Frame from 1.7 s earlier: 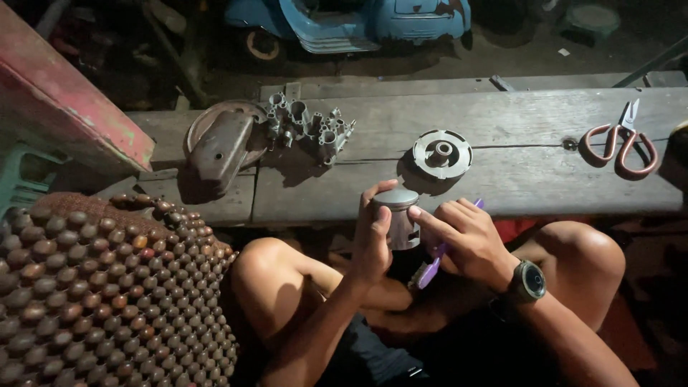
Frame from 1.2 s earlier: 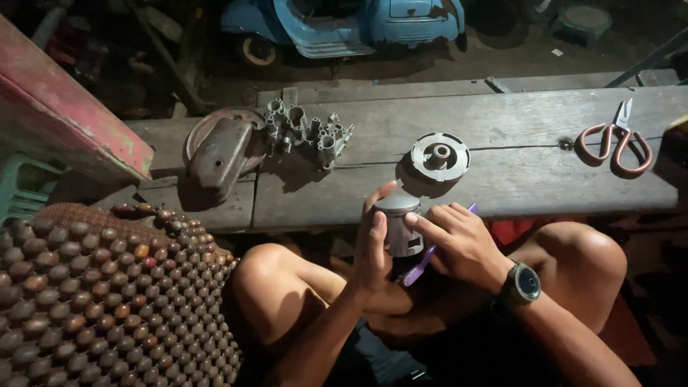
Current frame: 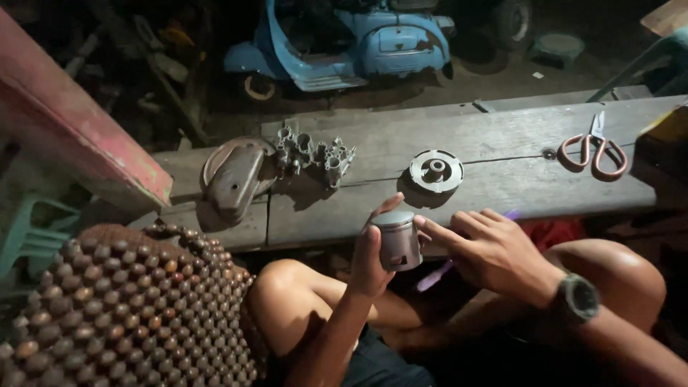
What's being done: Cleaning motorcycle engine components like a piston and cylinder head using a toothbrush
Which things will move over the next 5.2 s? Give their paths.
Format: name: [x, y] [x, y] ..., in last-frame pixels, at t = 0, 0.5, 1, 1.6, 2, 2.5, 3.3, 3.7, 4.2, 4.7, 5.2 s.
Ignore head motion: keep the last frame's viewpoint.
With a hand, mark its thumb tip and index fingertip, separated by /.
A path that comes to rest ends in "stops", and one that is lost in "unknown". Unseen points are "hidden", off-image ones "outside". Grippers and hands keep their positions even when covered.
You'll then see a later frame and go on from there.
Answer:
silver metal piston: [397, 240] [416, 239] [418, 217] [424, 191] [431, 189] [416, 181] [402, 194] [402, 190] [401, 193] [397, 192] [394, 195]
purple toothbrush: [462, 257] [581, 287] [577, 185] [530, 141] [511, 160] [503, 139] [489, 150] [481, 155] stops
left hand: [367, 229]/[394, 197] [393, 232]/[415, 202] [402, 208]/[420, 180] [408, 177]/[420, 157] [416, 188]/[427, 154] [416, 190]/[408, 159] [377, 187]/[417, 163] [412, 197]/[398, 160] [386, 186]/[398, 159] [385, 187]/[397, 158] [373, 186]/[402, 157]
right hand: [456, 247]/[427, 219] [525, 302]/[524, 200] [564, 216]/[549, 148] [529, 159]/[534, 120] [528, 177]/[510, 156] [510, 154]/[498, 135] [490, 164]/[481, 145] [484, 167]/[475, 149] stops

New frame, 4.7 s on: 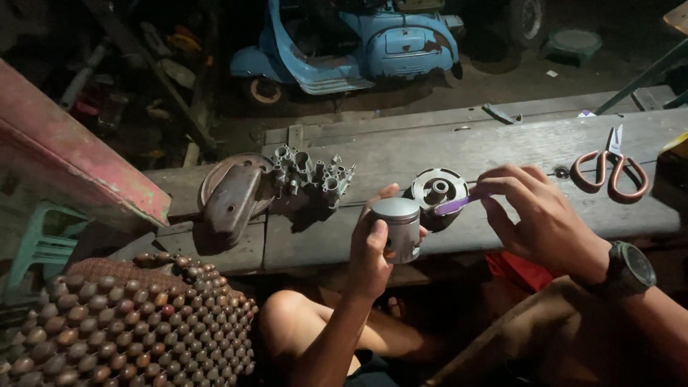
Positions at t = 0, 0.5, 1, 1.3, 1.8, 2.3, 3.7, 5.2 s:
silver metal piston: [397, 229] [393, 234] [401, 241] [391, 241] [388, 240] [390, 243] [403, 236] [416, 229]
purple toothbrush: [484, 193] [486, 195] [486, 194] [480, 196] [477, 196] [476, 199] [468, 203] [498, 188]
left hand: [383, 225]/[397, 190] [370, 227]/[403, 190] [370, 229]/[417, 200] [366, 229]/[407, 207] [363, 228]/[401, 205] [359, 219]/[411, 211] [378, 232]/[408, 192] [422, 261]/[400, 203]
right hand: [489, 206]/[479, 188] [492, 206]/[481, 189] [490, 206]/[480, 189] [486, 207]/[478, 187] [484, 208]/[475, 189] [483, 210]/[474, 192] [475, 211]/[451, 196] [506, 183]/[491, 170]

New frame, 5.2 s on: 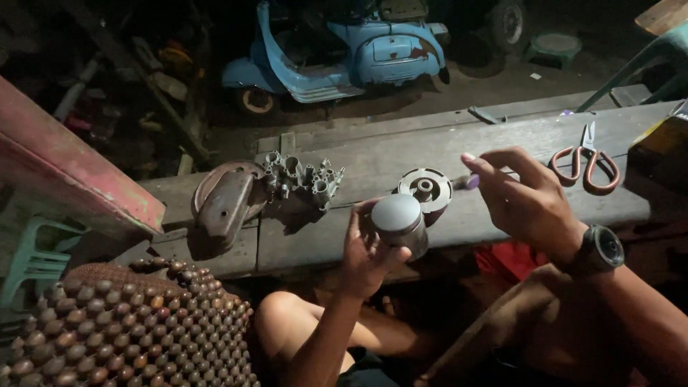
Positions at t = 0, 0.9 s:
purple toothbrush: [472, 181] [447, 205]
right hand: [479, 176]/[464, 164] [453, 202]/[437, 193]

